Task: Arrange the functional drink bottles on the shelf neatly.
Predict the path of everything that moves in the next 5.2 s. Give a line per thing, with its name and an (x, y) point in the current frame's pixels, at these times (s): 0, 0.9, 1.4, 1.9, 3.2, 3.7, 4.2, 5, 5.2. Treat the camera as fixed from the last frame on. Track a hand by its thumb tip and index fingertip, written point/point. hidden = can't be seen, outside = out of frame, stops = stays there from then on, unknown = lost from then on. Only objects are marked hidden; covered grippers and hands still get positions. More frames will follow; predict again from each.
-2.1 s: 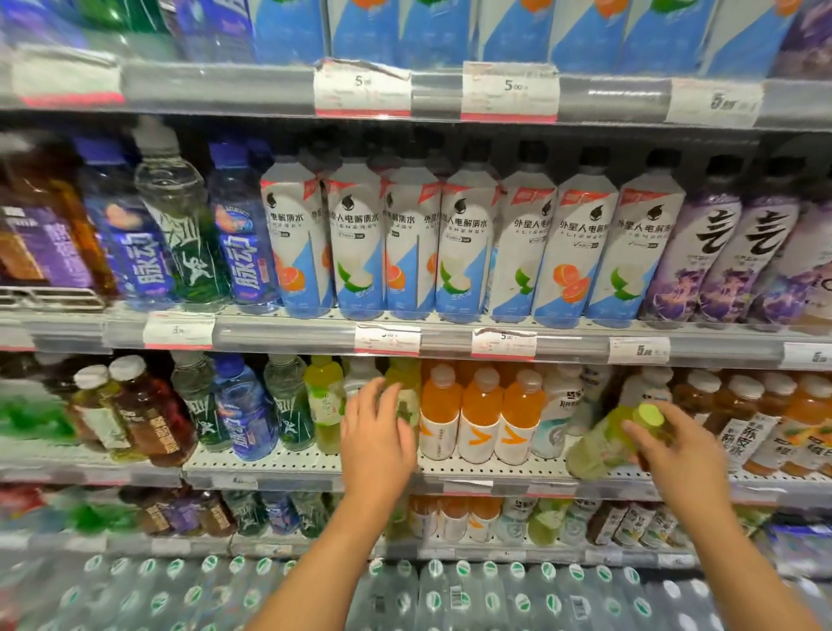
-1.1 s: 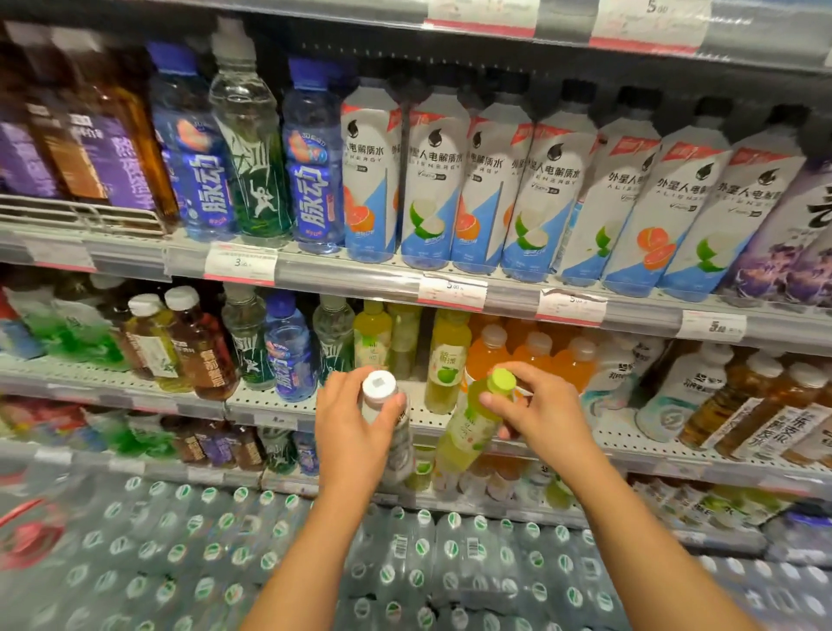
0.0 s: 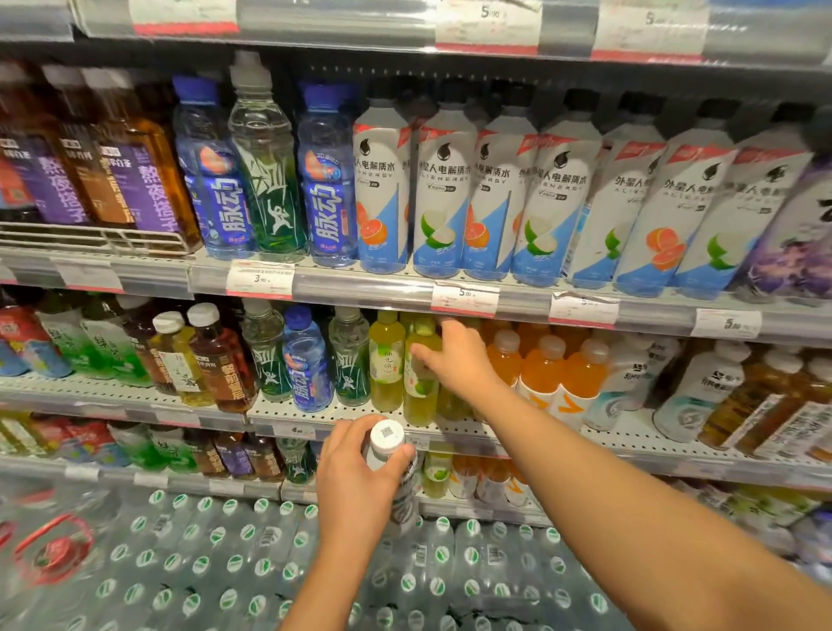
white drink bottle with teal label: (393, 468) (669, 478) (703, 419) (676, 404) (660, 392) stops
yellow-green juice bottle: (586, 492) (586, 492) (586, 492) (586, 492) (588, 493) (586, 499) (617, 520) (577, 555) (528, 542)
white drink bottle with teal label: (414, 471) (414, 471) (414, 471) (414, 471) (414, 471) (414, 471) (414, 471) (407, 465) (385, 492)
left hand: (410, 446)/(390, 424) (674, 475)/(647, 441) (602, 378)/(582, 312) (598, 377)/(577, 313) (579, 373)/(572, 313) (580, 372)/(571, 314) (493, 495)/(501, 481) (416, 461)/(410, 462) (384, 494)/(380, 486)
right hand: (412, 345)/(433, 336) (628, 509)/(643, 476) (670, 425)/(703, 397) (659, 407)/(703, 396) (601, 486)/(609, 492) (601, 514)/(606, 495) (641, 524)/(650, 504) (589, 555)/(597, 538) (537, 543)/(544, 525)

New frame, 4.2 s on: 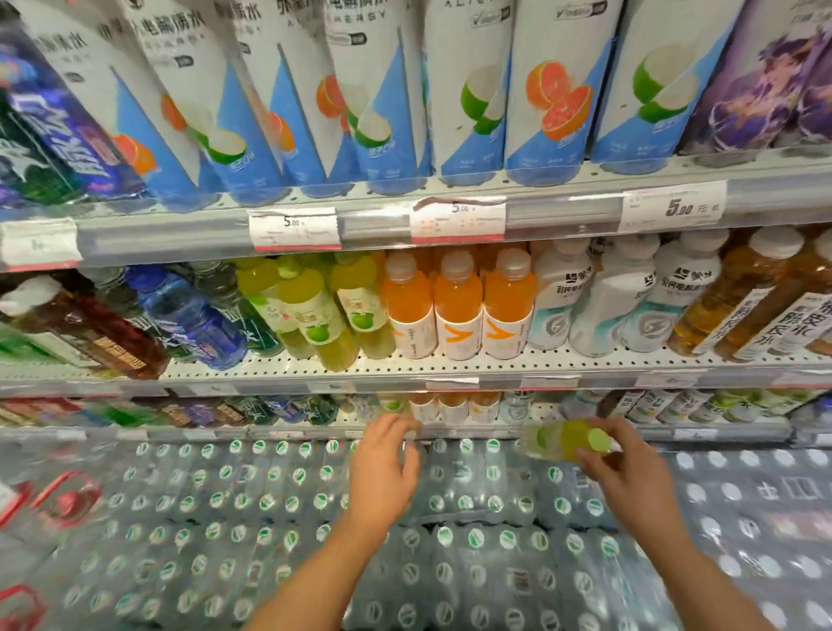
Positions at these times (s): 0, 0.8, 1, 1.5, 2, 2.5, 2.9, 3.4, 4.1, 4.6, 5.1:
yellow-green juice bottle: (564, 441) (488, 489) (443, 478) (358, 416) (359, 404) stops
white drink bottle with teal label: (365, 407) (343, 404) (310, 437) (230, 508) (243, 507) (334, 495) (491, 489) (574, 420) (557, 405) stops
left hand: (408, 440)/(420, 423) (354, 400)/(345, 403) (311, 442)/(304, 436) (250, 505)/(224, 492) (265, 500)/(241, 485) (350, 485)/(327, 474) (472, 468)/(462, 443) (413, 432)/(388, 377) (408, 425)/(388, 375) (409, 419)/(390, 369) (347, 319)/(346, 283)
right hand: (576, 452)/(588, 431) (493, 503)/(507, 483) (448, 488)/(453, 472) (353, 432)/(352, 414) (345, 396)/(365, 418) (368, 526)/(360, 493) (468, 509)/(494, 476) (557, 432)/(585, 411) (539, 405)/(564, 413) (550, 412)/(567, 411) (556, 377)/(544, 352)

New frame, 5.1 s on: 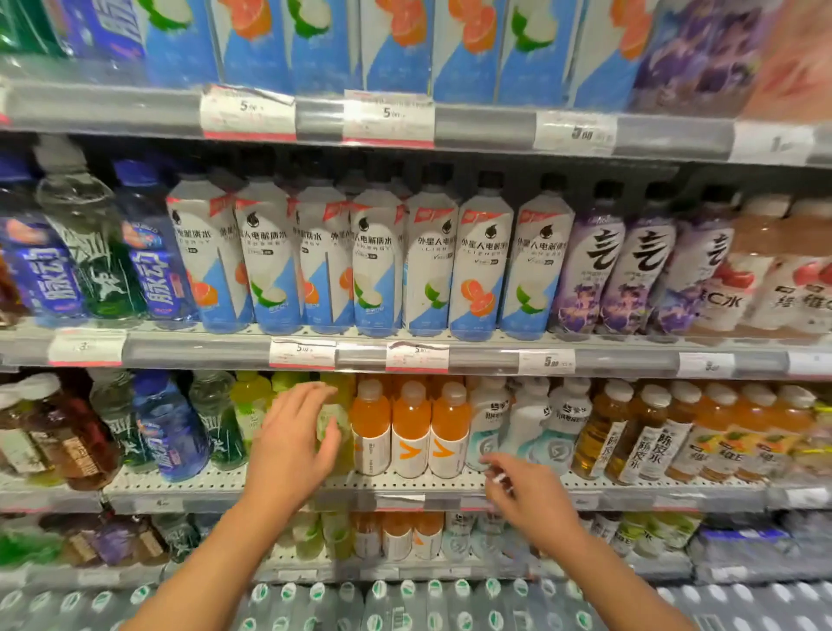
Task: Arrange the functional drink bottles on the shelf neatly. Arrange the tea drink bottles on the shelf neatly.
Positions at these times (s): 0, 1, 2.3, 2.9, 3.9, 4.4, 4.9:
grapefruit electrolyte water bottle: (480, 264) (478, 272) (500, 274) (450, 278) (265, 260) (268, 265) (264, 242)
coconut electrolyte water bottle: (269, 254) (269, 254) (255, 254) (238, 261) outside (63, 336) (266, 354)
left hand: (335, 420)/(334, 394) (301, 208)/(277, 112) (297, 225)/(244, 194) (291, 257)/(245, 203) (77, 308)/(30, 267) (164, 315)/(91, 252) (306, 311)/(271, 267)
right hand: (486, 482)/(477, 462) (474, 222)/(496, 186) (485, 260)/(524, 208) (430, 276)/(465, 205) (219, 227)/(266, 156) (231, 220)/(266, 204) (276, 383)/(299, 291)

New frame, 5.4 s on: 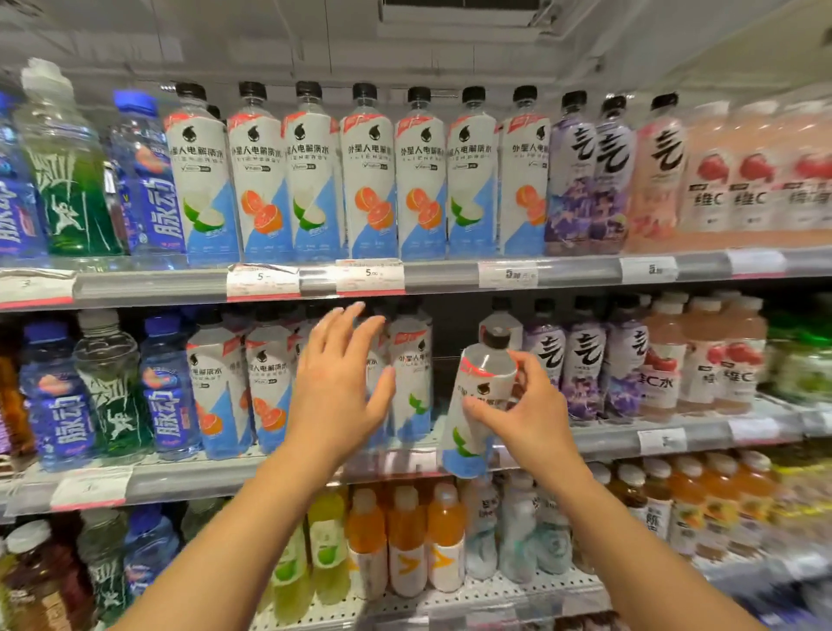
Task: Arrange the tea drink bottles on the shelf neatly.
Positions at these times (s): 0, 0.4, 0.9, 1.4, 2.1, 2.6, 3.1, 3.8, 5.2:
coconut electrolyte water bottle: (477, 403) (462, 375) (449, 375) (454, 373) stops
coconut electrolyte water bottle: (472, 180) (472, 180) (472, 180) (472, 180) (472, 180) (472, 180) (471, 189) (481, 168) (66, 226)
left hand: (390, 366)/(374, 319) (366, 363)/(353, 301) (378, 364)/(375, 327) (429, 353)/(399, 343) (421, 347)/(415, 314) (401, 314)/(386, 280) (399, 315)/(387, 282) (406, 302)/(393, 277) (49, 194)/(38, 164)
right hand: (464, 405)/(495, 358) (449, 381)/(480, 340) (436, 354)/(472, 314) (445, 355)/(475, 318) (466, 357)/(469, 312) (504, 170)/(500, 148) (466, 123)/(479, 80) (464, 130)/(483, 73) (207, 130)/(252, 91)

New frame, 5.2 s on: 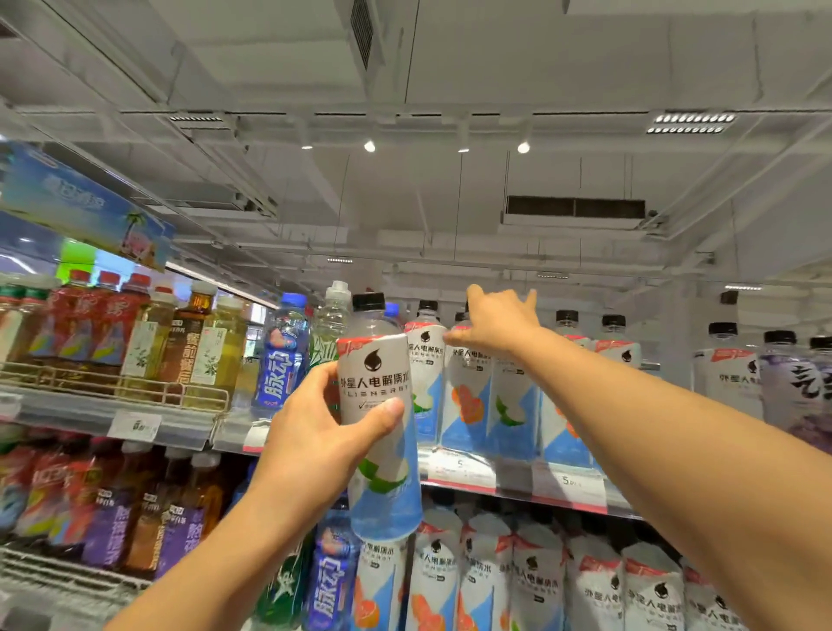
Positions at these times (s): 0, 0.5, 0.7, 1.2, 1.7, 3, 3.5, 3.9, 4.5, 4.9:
coconut electrolyte water bottle: (378, 423) (416, 392) (440, 384) (467, 364) (467, 357) (466, 382) (461, 381) (476, 381) stops
grapefruit electrolyte water bottle: (467, 384) (468, 380) (514, 363) (611, 504) (617, 526) (616, 529) (617, 529) (655, 534) (724, 383) (680, 397)
left hand: (403, 411)/(373, 375) (447, 378)/(404, 350) (473, 376)/(425, 344) (494, 348)/(457, 331) (493, 343)/(454, 329) (496, 326)/(466, 325) (477, 334)/(456, 306) (562, 457)/(554, 438) (570, 502)/(552, 499) (551, 501)/(551, 504)
right hand: (442, 336)/(476, 309) (452, 363)/(463, 299) (504, 329)/(536, 262) (613, 448)/(628, 382) (630, 475)/(646, 417) (620, 472)/(643, 416) (629, 472)/(639, 414) (656, 475)/(672, 415) (712, 339)/(742, 278) (656, 359)/(675, 300)

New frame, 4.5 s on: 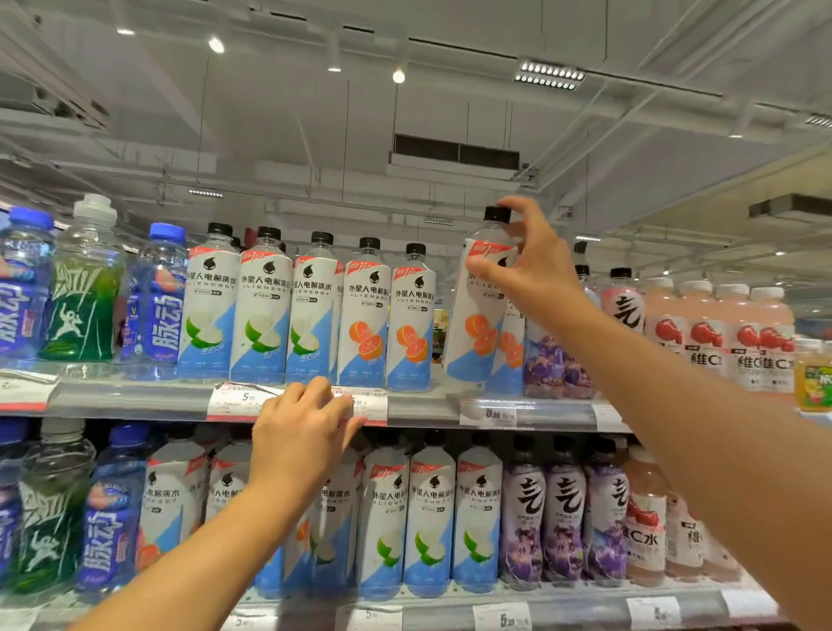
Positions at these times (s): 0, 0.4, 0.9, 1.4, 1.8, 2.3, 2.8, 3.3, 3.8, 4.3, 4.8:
grapefruit electrolyte water bottle: (480, 302) (455, 317) (457, 326) stops
grapefruit electrolyte water bottle: (510, 349) (510, 349) (510, 349) (505, 334) (504, 336) (501, 327) stops
green sports drink bottle with white cap: (85, 284) (85, 284) (85, 284) (85, 284) (85, 284) (85, 284) (85, 284) (85, 284) (85, 284) (100, 289) (34, 257)
left hand: (354, 420)/(335, 419) (339, 421)/(333, 424) (340, 402)/(335, 413) (426, 247)/(410, 235) (419, 244)/(412, 255) (419, 242)/(410, 253) (432, 258)/(415, 239) (282, 386)/(271, 362) (77, 297)/(47, 247) (125, 256)/(70, 225) (57, 266)/outside
right hand: (468, 260)/(497, 204) (435, 283)/(454, 227) (433, 292)/(465, 250) (438, 293)/(466, 261) (445, 294)/(463, 252) (487, 262)/(500, 256) (492, 260)/(495, 257) (384, 436)/(370, 387) (285, 466)/(313, 400) (269, 456)/(311, 397) (264, 469)/(313, 400)

